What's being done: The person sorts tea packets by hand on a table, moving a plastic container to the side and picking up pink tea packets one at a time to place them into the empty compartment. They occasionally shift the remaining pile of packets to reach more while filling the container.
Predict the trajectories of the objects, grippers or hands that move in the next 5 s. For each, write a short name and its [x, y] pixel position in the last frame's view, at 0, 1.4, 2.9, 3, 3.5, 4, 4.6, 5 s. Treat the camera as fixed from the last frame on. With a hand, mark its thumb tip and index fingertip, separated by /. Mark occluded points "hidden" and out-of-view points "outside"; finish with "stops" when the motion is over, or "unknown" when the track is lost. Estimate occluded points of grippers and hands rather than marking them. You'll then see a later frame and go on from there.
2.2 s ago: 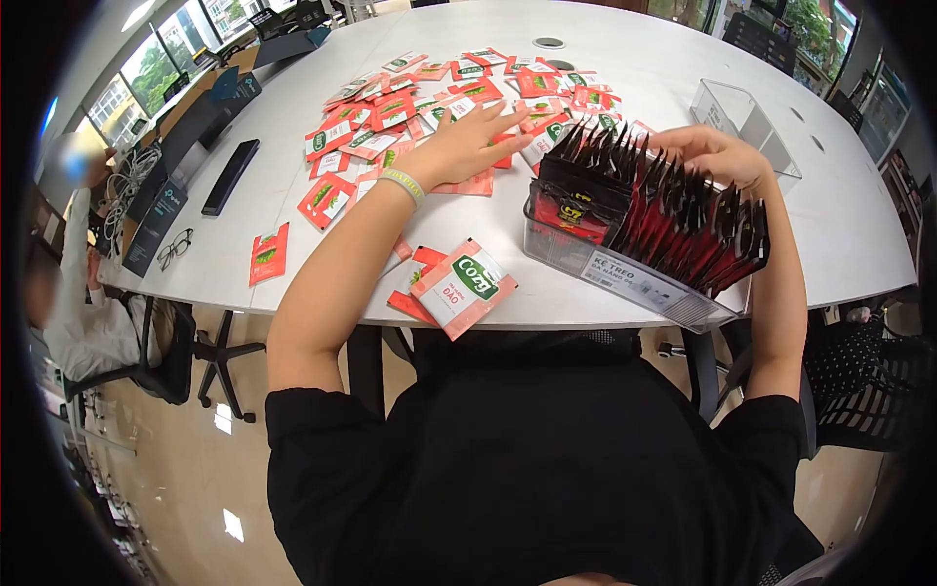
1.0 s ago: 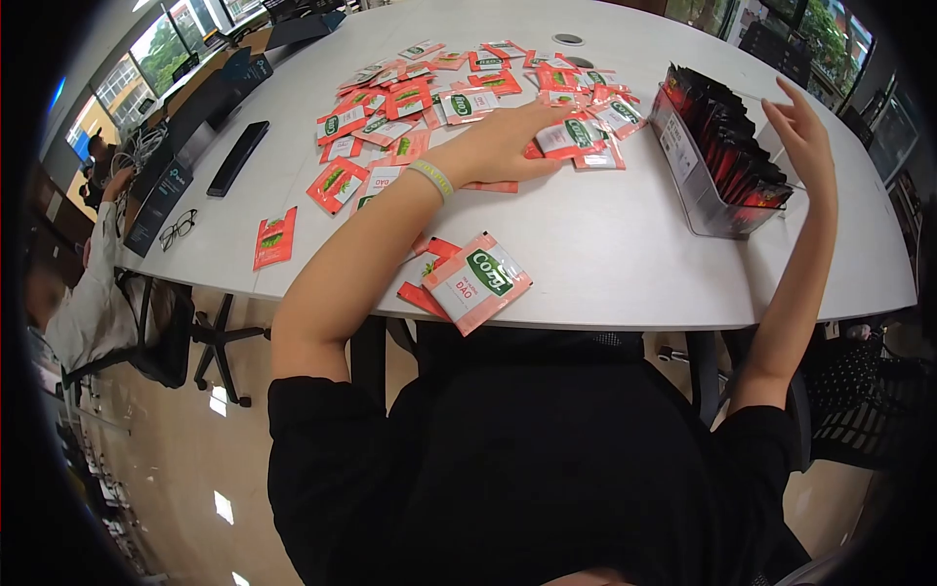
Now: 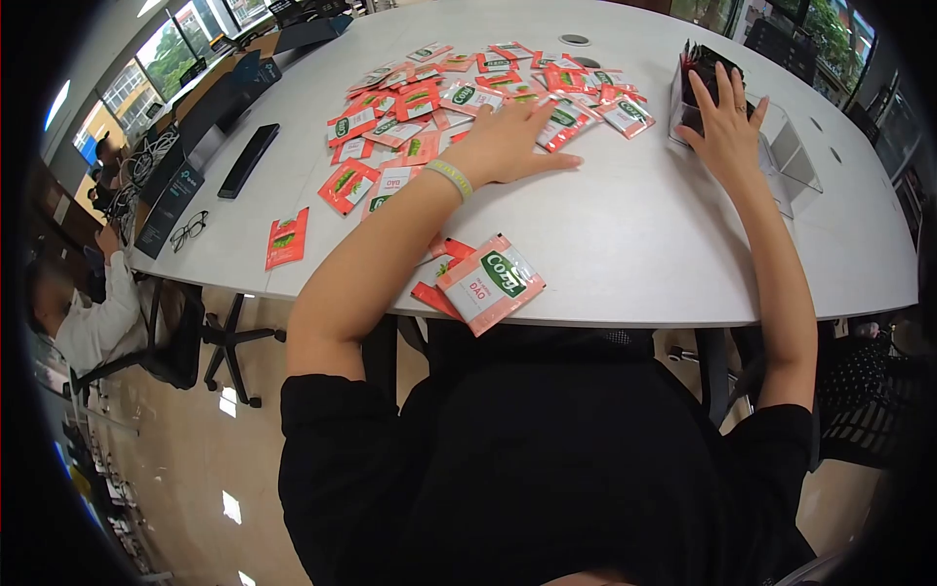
clear plastic container: [785, 161] [760, 221] [646, 178] [658, 193] stops
pink Cozy tea packet: [490, 283] hidden [505, 112] [507, 80] [605, 119] [599, 147] [587, 145] [587, 145]
right hand: [686, 130]/[693, 74] [735, 234]/[701, 175] [722, 198]/[698, 155] [706, 184]/[684, 132] [629, 119]/[588, 72] [615, 140]/[615, 116] [598, 140]/[607, 110] [598, 153]/[602, 110]

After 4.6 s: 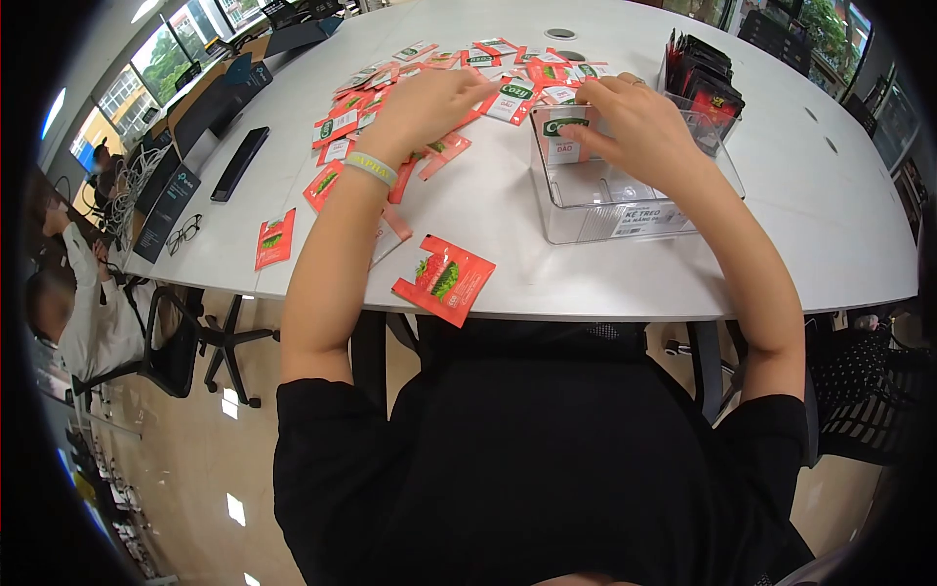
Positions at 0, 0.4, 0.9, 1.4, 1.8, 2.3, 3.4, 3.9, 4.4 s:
pink Cozy tea packet: [445, 152] [447, 154] [466, 117] [491, 71] [544, 65] [570, 85] [568, 137] stops
pink Cozy tea packet: hidden hidden hidden hidden hidden [421, 151] [424, 151] [430, 134] [560, 79]
left hand: [497, 97]/[480, 98] [448, 158]/[427, 124] [444, 134]/[440, 124] [497, 63]/[480, 57] [535, 68]/[541, 53] [474, 35]/[492, 42] [433, 160]/[408, 134] [451, 122]/[420, 117] [512, 96]/[555, 82]
right hand: [575, 132]/[584, 101] [576, 144]/[580, 101] [576, 145]/[580, 101] [572, 134]/[579, 96] [573, 105]/[584, 85] [602, 75]/[600, 71] [588, 146]/[591, 107] [579, 147]/[582, 104] [591, 93]/[575, 54]

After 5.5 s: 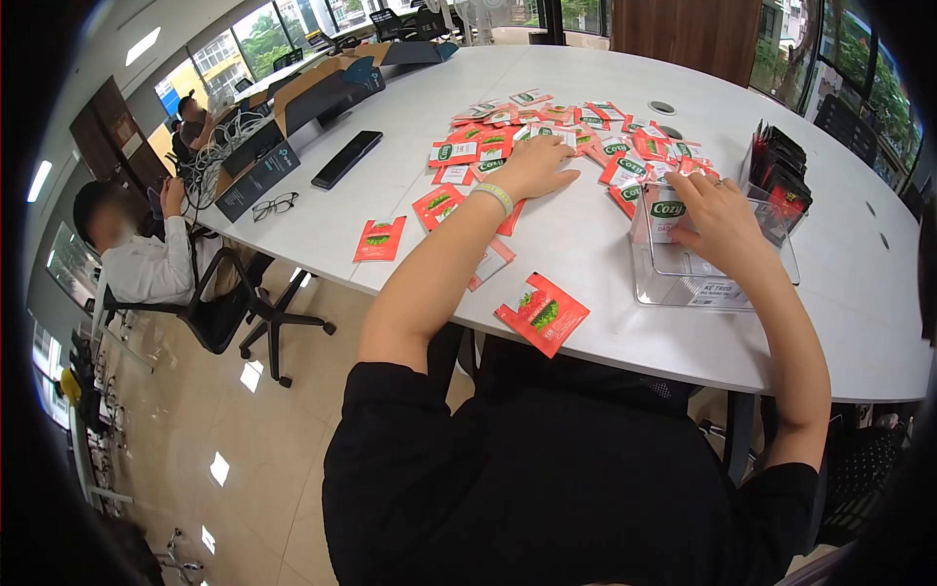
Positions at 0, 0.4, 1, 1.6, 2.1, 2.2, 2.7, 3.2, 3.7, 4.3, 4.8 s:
pink Cozy tea packet: hidden hidden [571, 142] [583, 140] [673, 164] [672, 156] [686, 204] [673, 225] [673, 215] stops
left hand: [574, 172]/[573, 148] [593, 184]/[594, 169] [581, 172]/[582, 145] [587, 160]/[565, 143] [662, 180]/[665, 175] [667, 183]/[668, 179] [561, 119]/[547, 105] [545, 160]/[520, 134] [543, 154]/[518, 137] [537, 142]/[518, 141] [545, 146]/[524, 144]
right hand: [680, 231]/[673, 180] [675, 234]/[672, 175] [678, 237]/[673, 173] [680, 240]/[675, 173] [705, 185]/[696, 150] [706, 188]/[690, 162] [720, 198]/[709, 183] [683, 235]/[679, 209] [685, 227]/[686, 174] [680, 233]/[669, 179] [673, 235]/[663, 179]

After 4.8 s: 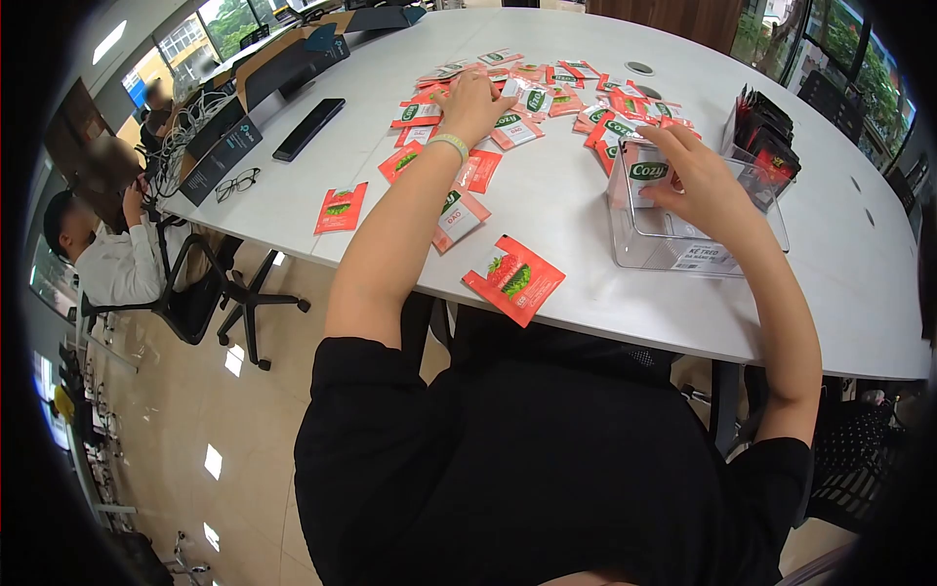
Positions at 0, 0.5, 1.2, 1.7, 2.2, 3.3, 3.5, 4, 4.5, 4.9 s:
pink Cozy tea packet: [529, 98] [529, 82] [645, 131] [677, 149] [651, 181] [646, 184] [647, 188] [647, 188] [647, 188] hidden
pink Cozy tea packet: [514, 129] [514, 129] [514, 129] [514, 129] [514, 129] [512, 116] [525, 76] [665, 131] [667, 152] [650, 183]
left hand: [514, 105]/[492, 103] [519, 94]/[499, 94] [617, 134]/[633, 122] [566, 84]/[555, 66] [516, 107]/[495, 96] [521, 123]/[490, 98] [537, 92]/[513, 78] [646, 141]/[658, 124] [495, 106]/[461, 110] [479, 136]/[457, 116]
right hand: [654, 195]/[643, 136] [652, 193]/[644, 133] [683, 136]/[689, 122] [711, 133]/[698, 116] [656, 196]/[649, 138] [651, 173]/[654, 119] [658, 157]/[661, 108] [681, 146]/[682, 105] [682, 168]/[674, 129] [664, 197]/[660, 170]

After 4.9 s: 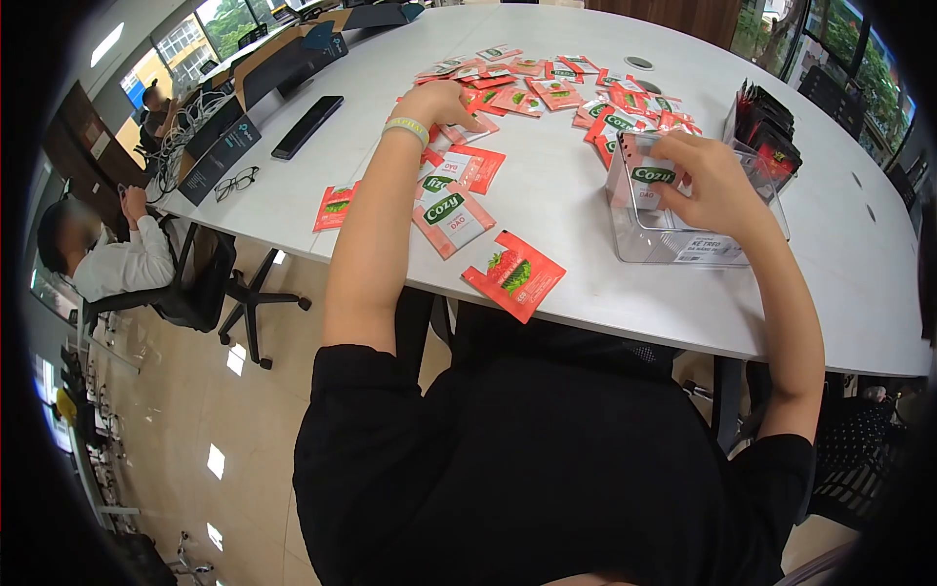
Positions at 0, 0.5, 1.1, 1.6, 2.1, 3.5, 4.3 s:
pink Cozy tea packet: [471, 127] [472, 129] [476, 128] [477, 129] [499, 113] [662, 139] [646, 183]
left hand: [479, 131]/[456, 112] [480, 132]/[455, 118] [483, 129]/[460, 119] [482, 135]/[462, 115] [505, 125]/[487, 99] [604, 83]/[600, 71] [497, 43]/[483, 54]
right hand: [666, 191]/[661, 164] [657, 191]/[638, 114] [649, 195]/[634, 115] [644, 200]/[638, 114] [645, 191]/[641, 109] [668, 157]/[660, 101] [664, 200]/[645, 107]

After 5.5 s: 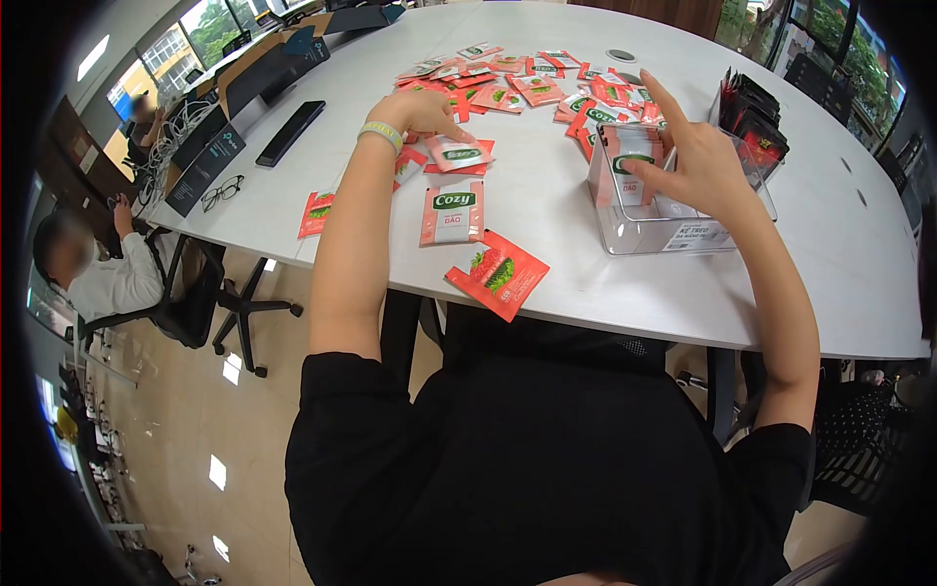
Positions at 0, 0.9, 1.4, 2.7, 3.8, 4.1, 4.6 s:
pink Cozy tea packet: [460, 152] [648, 119] [655, 143] [630, 176] stops
pink Cozy tea packet: [452, 211] [452, 211] [452, 211] [458, 199] [484, 179] stops
left hand: [468, 141]/[438, 133] [626, 155]/[605, 138] [538, 152]/[521, 133] [472, 196]/[454, 172] [493, 164]/[466, 152] stops
right hand: [632, 168]/[644, 77] [656, 137]/[671, 74] [671, 149]/[672, 134] [641, 186]/[678, 185] [633, 203]/[669, 194] [629, 198]/[668, 194] [646, 218]/[659, 191]

